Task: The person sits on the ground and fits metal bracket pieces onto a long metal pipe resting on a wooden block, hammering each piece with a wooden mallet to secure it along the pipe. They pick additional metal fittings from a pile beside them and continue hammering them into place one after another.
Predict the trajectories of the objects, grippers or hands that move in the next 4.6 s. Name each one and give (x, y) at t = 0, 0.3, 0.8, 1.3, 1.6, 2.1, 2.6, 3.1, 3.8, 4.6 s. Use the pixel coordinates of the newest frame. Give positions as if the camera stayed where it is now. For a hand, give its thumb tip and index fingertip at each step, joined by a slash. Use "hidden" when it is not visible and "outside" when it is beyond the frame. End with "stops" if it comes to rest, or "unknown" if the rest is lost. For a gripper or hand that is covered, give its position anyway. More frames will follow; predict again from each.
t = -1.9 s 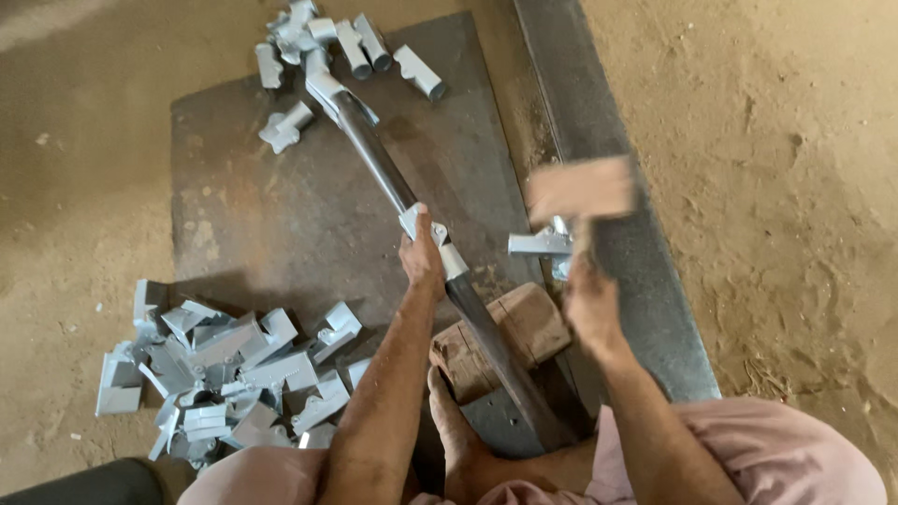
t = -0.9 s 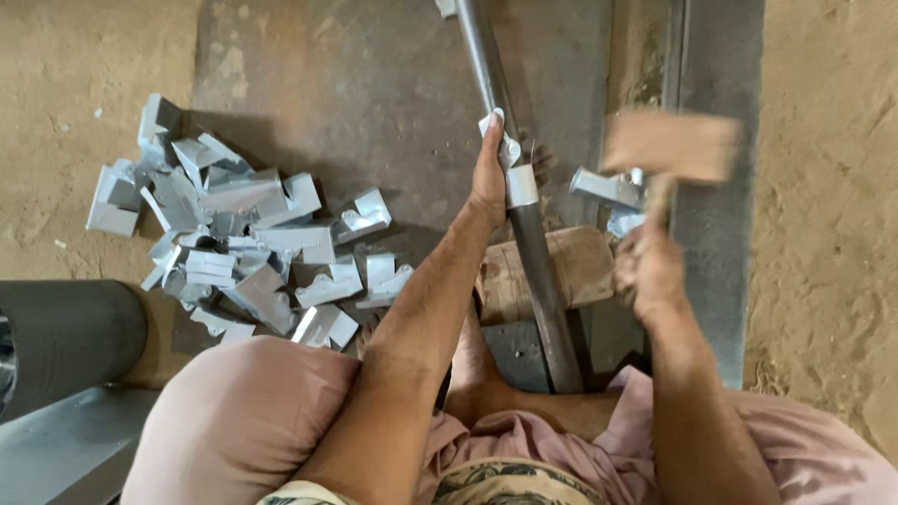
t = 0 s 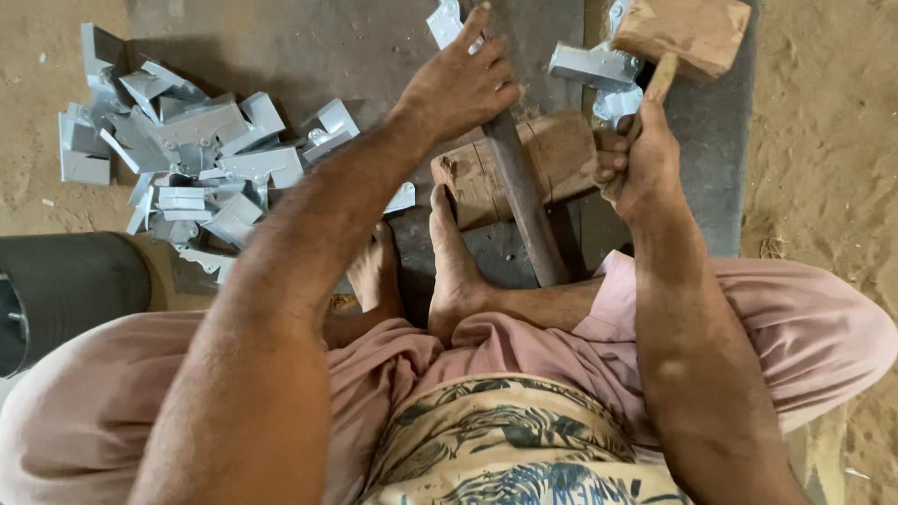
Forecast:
wooden mallet: (679, 42) (679, 36) (605, 15) outside outside (529, 11) outside (552, 1) outside (654, 110)
silver metal bracket: (452, 25) (367, 88) (496, 70) (490, 62) (485, 65) (472, 58) (479, 58) (471, 39) outside outside
silver metal bracket: (400, 198) (400, 198) (400, 198) (400, 198) (400, 198) (400, 198) (400, 198) (401, 197) (402, 196) (462, 7)
left hand: (461, 102)/(501, 83) (451, 106)/(449, 63) (490, 1)/(445, 15) outside/(454, 32) (429, 3)/(461, 30) (431, 16)/(474, 32) (483, 25)/(504, 20) (432, 24)/(473, 48) (395, 218)/(405, 195) outside
right hand: (661, 93)/(632, 127) (655, 95)/(618, 125) (601, 104)/(590, 130) (634, 104)/(617, 108) (602, 104)/(595, 111) (544, 124)/(567, 120) (600, 108)/(598, 97) (560, 121)/(568, 130) (582, 98)/(580, 121) (633, 165)/(660, 129)

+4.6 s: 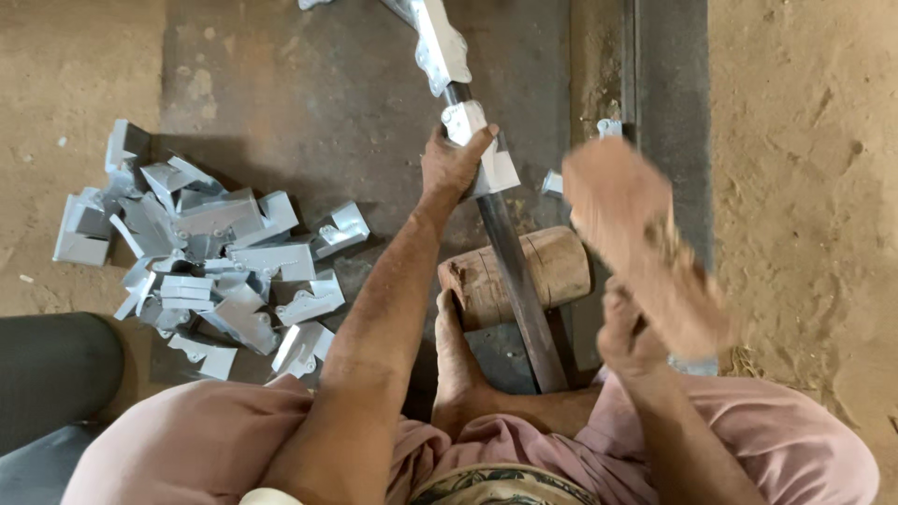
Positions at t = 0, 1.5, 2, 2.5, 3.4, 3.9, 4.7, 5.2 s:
wooden mallet: (645, 245) (732, 165) (545, 181) (618, 157) (629, 170) (578, 152) (536, 163) (639, 151)
silver metal bracket: (480, 147) (474, 158) (472, 159) (476, 165) (464, 164) (473, 192) (484, 195) (475, 195)
left hand: (491, 131)/(461, 126) (472, 126)/(458, 145) (464, 125)/(477, 145) (455, 127)/(493, 146) (460, 219)/(499, 209) (469, 150)/(453, 147) (438, 131)/(450, 163) (430, 138)/(461, 157)
right hand: (631, 290)/(650, 260) (630, 232)/(604, 243) (560, 238)/(556, 263) (594, 223)/(577, 247) (607, 217)/(590, 248) (570, 213)/(554, 236) (538, 238)/(535, 239) (575, 220)/(575, 210)

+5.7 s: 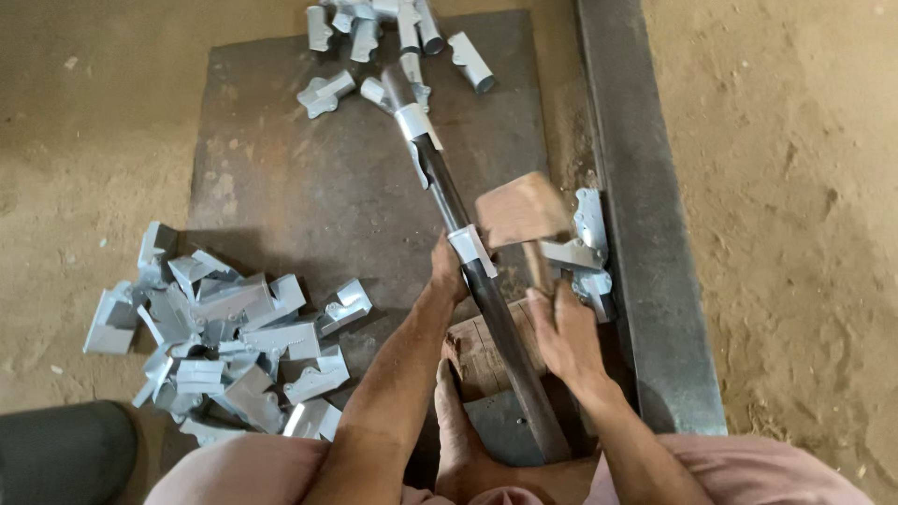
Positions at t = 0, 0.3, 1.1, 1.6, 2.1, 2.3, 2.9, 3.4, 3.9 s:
wooden mallet: (523, 217) (500, 226) (590, 211) (593, 207) (599, 201) (582, 237) (554, 263) (718, 241) (668, 274)
silver metal bracket: (470, 252) (470, 259) (418, 145) (406, 106) stops
silver metal bracket: (345, 306) (345, 306) (352, 295) (356, 289) (472, 236) (466, 228) (465, 229) (478, 245) (474, 244)
left hand: (449, 220)/(476, 227) (472, 221)/(489, 224) (399, 152)/(415, 154) (340, 296)/(337, 281) (452, 209)/(444, 154) (457, 206)/(410, 185) (473, 200)/(453, 206) (479, 215)/(431, 221) (464, 212)/(443, 236)
right hand: (537, 302)/(541, 308) (527, 303)/(543, 307) (575, 278)/(572, 296) (575, 276)/(570, 298) (584, 286)/(578, 301) (566, 301)/(575, 305) (562, 319)/(579, 299) (646, 313)/(643, 294) (600, 313)/(590, 313)

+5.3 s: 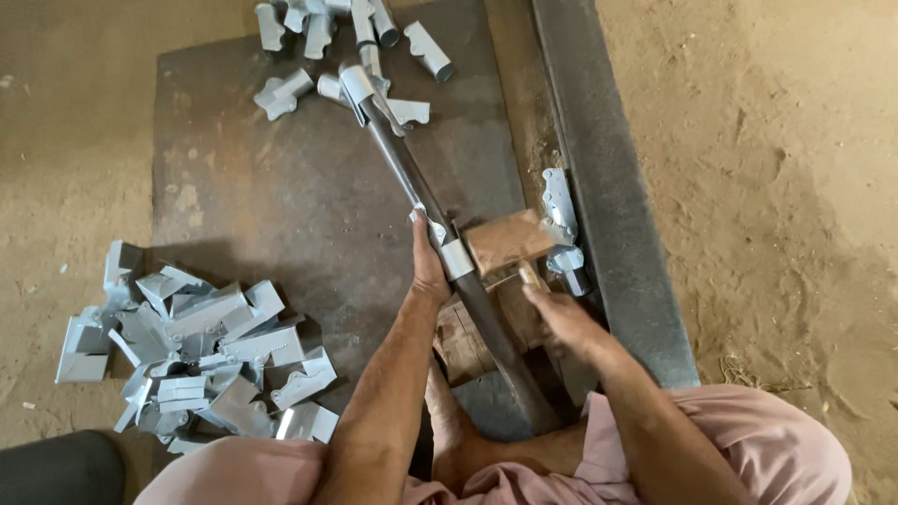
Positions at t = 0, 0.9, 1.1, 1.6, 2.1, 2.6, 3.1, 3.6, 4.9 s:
wooden mallet: (509, 245) (575, 224) (572, 209) (529, 194) (591, 179) (481, 200) (543, 178) (458, 208) (521, 226)
silver metal bracket: (443, 243) (419, 246) (407, 275) (453, 243) (451, 239) (440, 240) (434, 229) (437, 241) (391, 133)
left hand: (413, 212)/(460, 209) (440, 274)/(458, 264) (409, 251)/(388, 225) (439, 191)/(414, 204) (397, 193)/(412, 217) (390, 199)/(421, 217) (397, 205)/(431, 213) (428, 209)/(445, 212) (405, 148)/(414, 180)
right hand: (539, 274)/(537, 279) (571, 260)/(556, 291) (562, 249)/(550, 275) (539, 270)/(540, 263) (537, 252)/(544, 235) (496, 269)/(510, 268) (519, 258)/(518, 258) (490, 273)/(498, 272) (531, 292)/(542, 281)

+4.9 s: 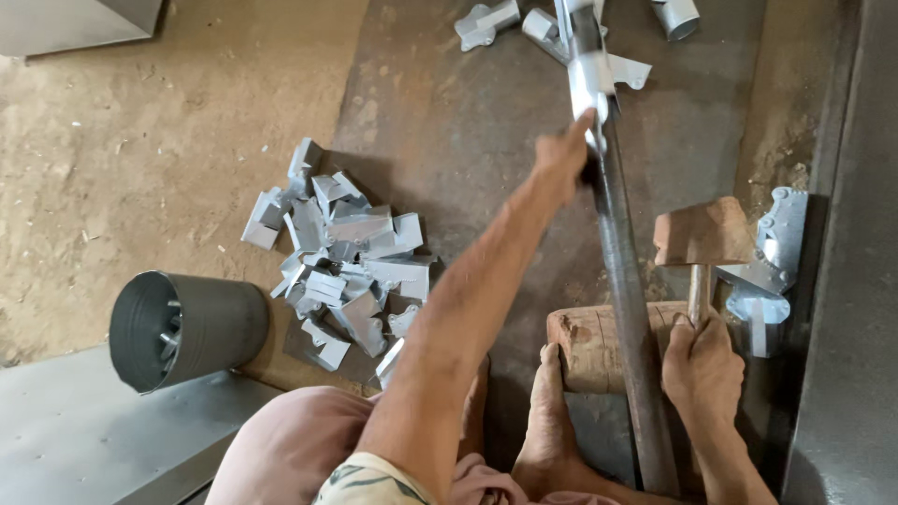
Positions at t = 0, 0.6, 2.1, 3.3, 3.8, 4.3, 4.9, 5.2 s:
wooden mallet: (702, 241) (681, 231) (697, 227) (730, 311) (868, 311) (677, 260) (668, 251) (683, 252)
silver metal bracket: (591, 93) outside stops
silver metal bracket: (401, 236) (403, 237) (594, 198) (620, 211) (626, 233) (617, 226) stops
left hand: (593, 112)/(586, 150) (406, 227)/(403, 220) (652, 260)/(618, 242) (624, 181)/(588, 172) (619, 193)/(565, 201) (612, 191)/(571, 201) (600, 191)/(599, 199) (593, 192)/(613, 205)
right hand: (683, 321)/(700, 312) (663, 308)/(678, 314) (671, 295)/(670, 306) (691, 339)/(697, 329) (757, 345)/(746, 343) (683, 312)/(691, 312) (708, 301)/(686, 320) (707, 303)/(686, 320)

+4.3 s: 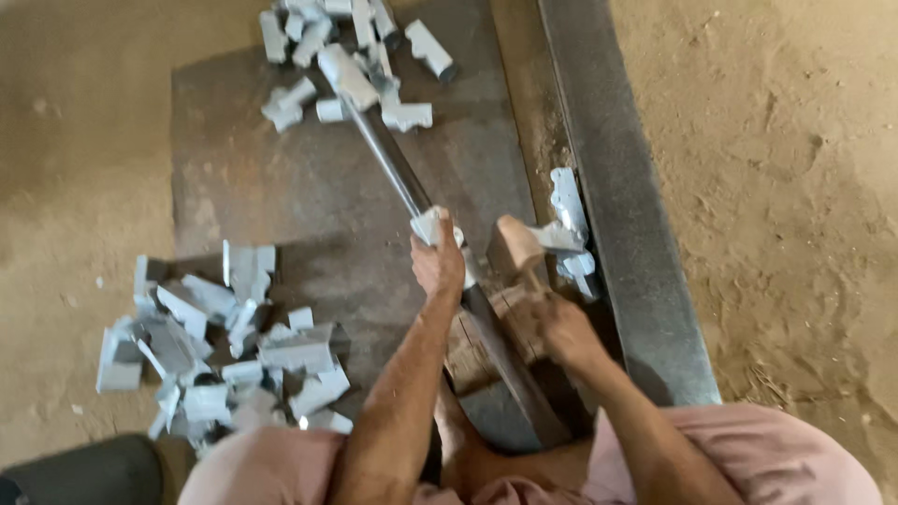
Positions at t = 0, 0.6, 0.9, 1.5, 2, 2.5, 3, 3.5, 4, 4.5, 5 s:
wooden mallet: (518, 250) (512, 244) (518, 243) (520, 238) (665, 200) (587, 173) (530, 196) (557, 198) (503, 201) (555, 226) (497, 206)
silver metal bracket: (443, 245) (446, 247) (445, 246) (447, 254) (442, 246) (407, 273) (458, 249) (453, 254) (444, 250) (449, 242) (453, 244)
left hand: (447, 213)/(424, 231) (439, 216)/(446, 221) (432, 220)/(457, 222) (424, 226)/(463, 221) (442, 282)/(469, 243) (409, 254)/(389, 232) (444, 203)/(424, 217) (406, 208)/(419, 226) (400, 213)/(429, 221) (436, 209)/(453, 211) (419, 217)/(462, 229)
right hand: (537, 290)/(546, 286) (555, 273)/(548, 294) (549, 276)/(544, 295) (562, 260)/(551, 298) (623, 221)/(641, 229) (581, 252)/(578, 264) (541, 286)/(541, 283) (535, 273)/(532, 265) (515, 278)/(524, 289) (531, 280)/(536, 270) (527, 278)/(530, 283)

